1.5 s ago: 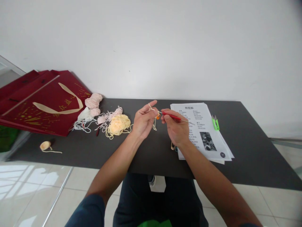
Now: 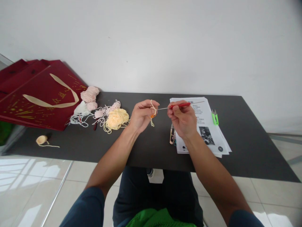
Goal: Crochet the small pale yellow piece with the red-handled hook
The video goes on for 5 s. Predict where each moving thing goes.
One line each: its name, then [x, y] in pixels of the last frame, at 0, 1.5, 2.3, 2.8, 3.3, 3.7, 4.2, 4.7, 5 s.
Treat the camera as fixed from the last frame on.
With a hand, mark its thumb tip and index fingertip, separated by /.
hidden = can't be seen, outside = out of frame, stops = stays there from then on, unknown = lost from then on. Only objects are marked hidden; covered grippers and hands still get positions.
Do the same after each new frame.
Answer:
red-handled crochet hook: [180, 105] [178, 107] [176, 105] [179, 107] [180, 112] [168, 123] [167, 119] [177, 110] [173, 115]
small pale yellow crochet piece with orange marker: [154, 112] [158, 109] [158, 109] [157, 109] [156, 108] [155, 107] [155, 105] [159, 109] [156, 110]
left hand: [156, 111]/[158, 106] [161, 109]/[157, 96] [160, 108]/[156, 95] [159, 108]/[154, 94] [158, 107]/[153, 95] [155, 105]/[150, 97] [157, 104]/[152, 95] [161, 109]/[157, 96] [158, 109]/[156, 97]
right hand: [173, 106]/[173, 107] [170, 106]/[172, 107] [170, 104]/[170, 105] [171, 105]/[174, 106] [169, 109]/[170, 109] [161, 119]/[158, 114] [160, 117]/[159, 111] [167, 110]/[168, 108] [165, 113]/[163, 112]

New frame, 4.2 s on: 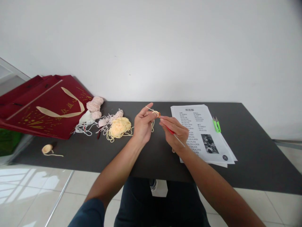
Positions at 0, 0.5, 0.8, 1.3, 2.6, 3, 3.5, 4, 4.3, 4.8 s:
red-handled crochet hook: [168, 127] [177, 119] [174, 124] [183, 115] [176, 114] [175, 115] [173, 120] [174, 118] [177, 116] [179, 117]
small pale yellow crochet piece with orange marker: [156, 114] [160, 118] [157, 119] [159, 122] [161, 118] [161, 118] [160, 117] [158, 118] stops
left hand: [158, 113]/[153, 104] [162, 118]/[158, 105] [159, 117]/[157, 106] [161, 120]/[161, 108] [163, 117]/[160, 108] [163, 118]/[159, 105] [161, 114]/[155, 103] [160, 115]/[156, 104] [161, 117]/[158, 104] [159, 116]/[156, 103]
right hand: [161, 125]/[160, 120] [168, 118]/[169, 117] [166, 122]/[164, 121] [173, 115]/[177, 116] [171, 113]/[171, 114] [169, 113]/[170, 114] [165, 118]/[167, 115] [166, 117]/[167, 114] [169, 116]/[171, 115] [171, 116]/[173, 115]

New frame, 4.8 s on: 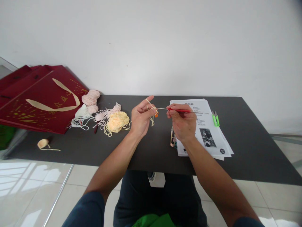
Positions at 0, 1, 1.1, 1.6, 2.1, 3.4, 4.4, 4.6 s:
red-handled crochet hook: [179, 110] [179, 109] [176, 109] [173, 108] [171, 109] [179, 114] [167, 121] [167, 121]
small pale yellow crochet piece with orange marker: [156, 112] [153, 117] [154, 116] [159, 112] [159, 112] [156, 111] [153, 107] [153, 107]
left hand: [158, 110]/[154, 96] [153, 115]/[160, 106] [156, 114]/[159, 104] [161, 110]/[159, 106] [161, 112]/[157, 99] [157, 110]/[154, 100] [154, 105]/[148, 99] [153, 105]/[150, 101]
right hand: [170, 109]/[172, 109] [171, 110]/[173, 110] [170, 109]/[172, 108] [169, 107]/[169, 106] [167, 108]/[167, 108] [168, 112]/[171, 111] [160, 119]/[159, 114] [160, 119]/[159, 114]

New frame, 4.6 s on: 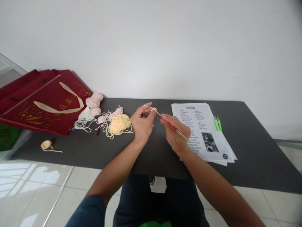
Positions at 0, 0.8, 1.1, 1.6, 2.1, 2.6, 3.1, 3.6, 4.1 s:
red-handled crochet hook: [169, 124] [168, 126] [167, 125] [172, 120] [175, 120] [183, 114] [177, 112] [175, 112] [175, 116]
small pale yellow crochet piece with orange marker: [155, 110] [154, 112] [156, 112] [158, 110] [157, 115] [157, 118] [161, 115] stops
left hand: [155, 109]/[152, 105] [154, 110]/[153, 105] [158, 110]/[153, 105] [158, 110]/[156, 101] [159, 113]/[157, 105] [159, 116]/[160, 108] [164, 115]/[162, 109] [162, 113]/[161, 107] [163, 112]/[159, 103]
right hand: [162, 122]/[161, 118] [164, 123]/[159, 121] [165, 123]/[159, 119] [164, 120]/[164, 116] [168, 118]/[168, 118] [173, 113]/[177, 114] [172, 110]/[173, 111] [169, 110]/[170, 111] [167, 114]/[169, 112]

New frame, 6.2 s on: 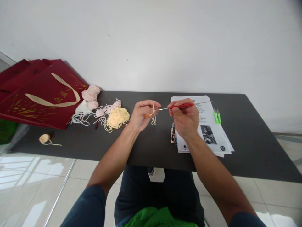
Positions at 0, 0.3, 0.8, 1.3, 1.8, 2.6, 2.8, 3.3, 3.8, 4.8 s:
red-handled crochet hook: [181, 106] [177, 104] [172, 106] [172, 105] [178, 107] [181, 108] [181, 110] [175, 115] [175, 108] [180, 108]
small pale yellow crochet piece with orange marker: [154, 113] [156, 109] [159, 108] [159, 108] [158, 109] [156, 108] [156, 107] [154, 105] [155, 107] [156, 107]
left hand: [153, 112]/[159, 106] [159, 110]/[159, 104] [162, 108]/[160, 97] [163, 108]/[160, 96] [161, 108]/[158, 96] [159, 107]/[156, 96] [158, 106]/[155, 97] [155, 104]/[149, 96] [157, 105]/[152, 96] [158, 105]/[153, 96]
right hand: [172, 107]/[176, 106] [172, 103]/[174, 103] [168, 104]/[169, 104] [167, 104]/[169, 104] [170, 106]/[175, 105] [171, 107]/[175, 107] [170, 108]/[175, 107] [165, 112]/[167, 110] [168, 107]/[171, 104] [171, 107]/[177, 106]

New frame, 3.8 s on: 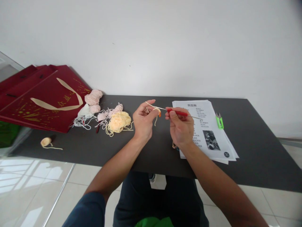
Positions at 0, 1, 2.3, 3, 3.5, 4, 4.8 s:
red-handled crochet hook: [177, 113] [183, 113] [172, 121] [178, 118] [186, 110] [178, 110] [176, 110]
small pale yellow crochet piece with orange marker: [158, 112] [158, 112] [158, 109] [158, 115] [159, 118] [161, 113] [159, 112]
left hand: [159, 110]/[154, 101] [161, 110]/[155, 101] [159, 109]/[157, 98] [159, 113]/[159, 102] [161, 116]/[162, 104] [163, 111]/[161, 107] [162, 109]/[159, 102]
right hand: [170, 112]/[173, 110] [173, 113]/[179, 112] [164, 119]/[164, 115] [170, 116]/[172, 116] [176, 110]/[182, 110] [172, 108]/[174, 108] [174, 107]/[172, 109]

